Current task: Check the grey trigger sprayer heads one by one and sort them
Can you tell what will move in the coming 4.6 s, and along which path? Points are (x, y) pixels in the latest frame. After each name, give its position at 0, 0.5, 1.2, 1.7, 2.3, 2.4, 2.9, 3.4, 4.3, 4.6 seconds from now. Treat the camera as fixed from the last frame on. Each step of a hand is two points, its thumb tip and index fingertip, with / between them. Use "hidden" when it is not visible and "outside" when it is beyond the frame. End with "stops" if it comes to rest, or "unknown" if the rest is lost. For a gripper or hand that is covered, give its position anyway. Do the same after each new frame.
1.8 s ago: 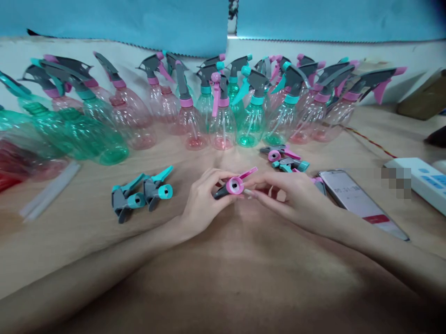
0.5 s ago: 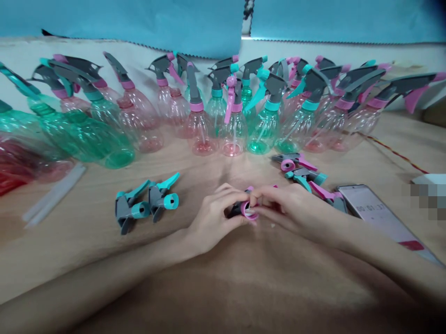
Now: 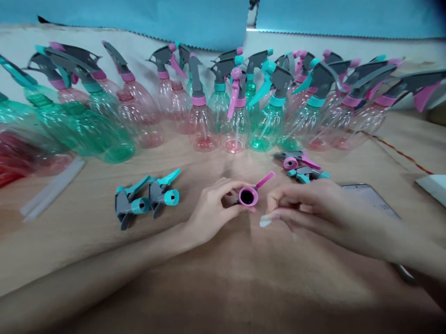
grey sprayer head with pink collar: (247, 195) (248, 201) (247, 204) (247, 204) (247, 203) (246, 203) (247, 210) (240, 205) (191, 203) (183, 223)
left hand: (255, 209)/(254, 194) (259, 221)/(258, 200) (261, 221)/(261, 194) (256, 216)/(258, 197) (258, 217)/(260, 192) (257, 216)/(259, 192) (257, 221)/(261, 201) (253, 216)/(253, 202) (198, 211)/(196, 193) (183, 232)/(191, 220)
right hand: (268, 214)/(278, 223) (259, 207)/(254, 205) (268, 207)/(259, 206) (262, 210)/(257, 207) (262, 207)/(259, 202) (260, 208)/(256, 203) (264, 215)/(265, 216) (260, 214)/(254, 212) (243, 241)/(226, 219) (246, 238)/(232, 219)

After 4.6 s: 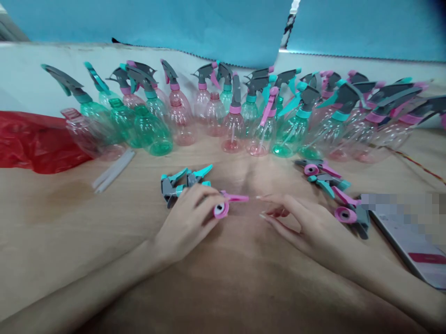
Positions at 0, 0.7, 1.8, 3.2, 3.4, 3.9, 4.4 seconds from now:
grey sprayer head with pink collar: (221, 204) (200, 187) (200, 183) stops
grey sprayer head with pink collar: (314, 168) (314, 168) (282, 207) (249, 196) (250, 195) (257, 207) (259, 208)
grey sprayer head with teal collar: (331, 183) (331, 183) (315, 203) (320, 188) stops
grey sprayer head with pink collar: (352, 212) (345, 208) (336, 221) (346, 209) stops
left hand: (221, 210)/(227, 202) (233, 206)/(236, 198) (284, 217)/(288, 212) (254, 206)/(256, 192) (252, 205)/(255, 193) (261, 215)/(258, 212) (265, 221)/(265, 211)
right hand: (274, 221)/(262, 205) (320, 206)/(318, 194) (319, 219)/(309, 207) (264, 202)/(253, 200) (261, 202)/(255, 196) (274, 219)/(265, 216) (278, 211)/(278, 220)

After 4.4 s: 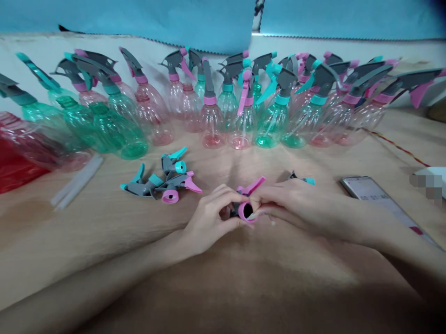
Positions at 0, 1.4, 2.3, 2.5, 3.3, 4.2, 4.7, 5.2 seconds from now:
grey sprayer head with pink collar: (242, 208) (241, 207) (236, 201) (238, 201) (220, 201) (171, 165) stops
grey sprayer head with teal collar: (300, 179) (300, 179) (300, 179) (300, 179) (300, 179) (313, 191) (297, 190) (302, 198)
grey sprayer head with pink collar: (329, 200) (329, 200) (329, 200) (329, 200) (329, 200) (342, 218) (357, 213) (370, 227)
left hand: (250, 220)/(249, 210) (254, 224)/(250, 206) (245, 213)/(246, 198) (244, 211)/(247, 192) (229, 216)/(230, 195) (293, 186)/(294, 181) (296, 188)/(288, 183) (292, 203)/(291, 189)
right hand: (261, 209)/(263, 218) (259, 214)/(267, 213) (248, 206)/(241, 203) (254, 202)/(249, 200) (267, 236)/(249, 214) (330, 232)/(323, 211) (327, 248)/(328, 211) (325, 228)/(315, 205)

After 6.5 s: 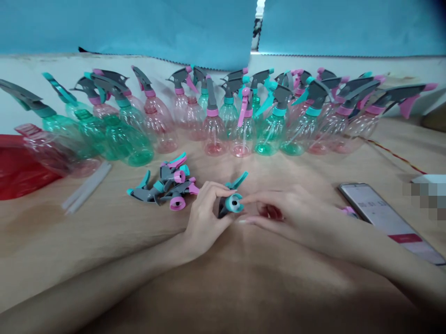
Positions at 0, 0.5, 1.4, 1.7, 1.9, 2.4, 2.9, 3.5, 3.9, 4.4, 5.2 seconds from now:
grey sprayer head with teal collar: (232, 201) (233, 207) (239, 209) (241, 213) (240, 213) (236, 211) (239, 208) (240, 211) (239, 211) (239, 213) (237, 209)
left hand: (242, 209)/(235, 198) (244, 216)/(237, 203) (245, 217)/(241, 208) (244, 218)/(238, 218) (244, 220)/(243, 214) (248, 221)/(244, 211) (251, 223)/(245, 206) (252, 225)/(246, 210) (248, 220)/(248, 207) (252, 227)/(249, 211) (247, 220)/(245, 205)
right hand: (248, 220)/(242, 214) (247, 220)/(234, 212) (244, 220)/(245, 210) (246, 225)/(245, 218) (247, 225)/(244, 219) (239, 224)/(246, 223) (249, 212)/(253, 200) (259, 218)/(255, 207) (258, 218)/(252, 201) (258, 220)/(246, 195) (248, 212)/(245, 190)

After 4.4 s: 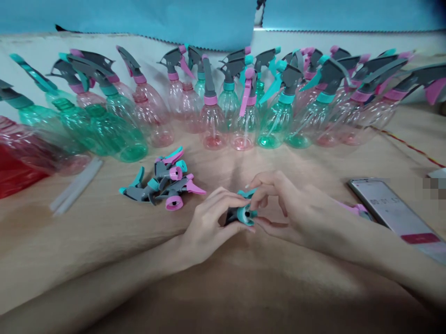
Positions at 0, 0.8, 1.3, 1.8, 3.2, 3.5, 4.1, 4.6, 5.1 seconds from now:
grey sprayer head with teal collar: (241, 214) (239, 210) (237, 211) (188, 181) (219, 190) stops
grey sprayer head with pink collar: (359, 212) (359, 212) (359, 212) (364, 227) (239, 247) (225, 236) (221, 226) (230, 237) (229, 238)
left hand: (256, 229)/(252, 212) (250, 222)/(248, 206) (247, 220)/(254, 201) (196, 189)/(198, 170) (250, 249)/(247, 227) (240, 240)/(234, 218) (224, 229)/(230, 213) (234, 243)/(235, 230) (243, 253)/(241, 232)
right hand: (262, 222)/(250, 196) (252, 214)/(249, 190) (255, 214)/(248, 205) (350, 242)/(344, 205) (252, 259)/(246, 229) (241, 243)/(236, 242) (229, 241)/(226, 232) (240, 256)/(235, 243) (250, 243)/(246, 260)

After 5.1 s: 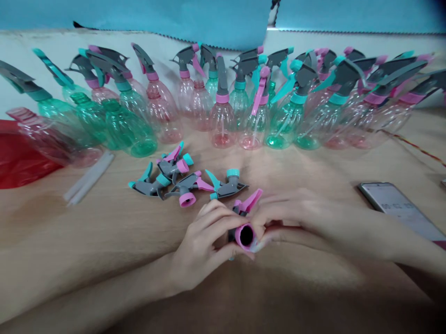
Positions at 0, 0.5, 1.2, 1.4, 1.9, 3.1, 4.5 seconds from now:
grey sprayer head with teal collar: (228, 186) (228, 186) (228, 186) (228, 186) (228, 186) (228, 186) (217, 184)
grey sprayer head with pink collar: (243, 232) (239, 224) (240, 225) (240, 226) (241, 230) (228, 203) (205, 170)
grey sprayer head with teal collar: (149, 186) (149, 186) (149, 186) (149, 186) (149, 186) (149, 186) (150, 220)
left hand: (253, 248)/(252, 228) (251, 244)/(248, 218) (252, 246)/(248, 219) (249, 240)/(248, 221) (252, 244)/(247, 231) (232, 210)/(236, 189) (171, 227)/(163, 215)
right hand: (263, 239)/(258, 255) (254, 228)/(249, 231) (259, 229)/(253, 231) (259, 236)/(250, 231) (255, 240)/(246, 234) (253, 212)/(250, 204) (215, 230)/(214, 193)

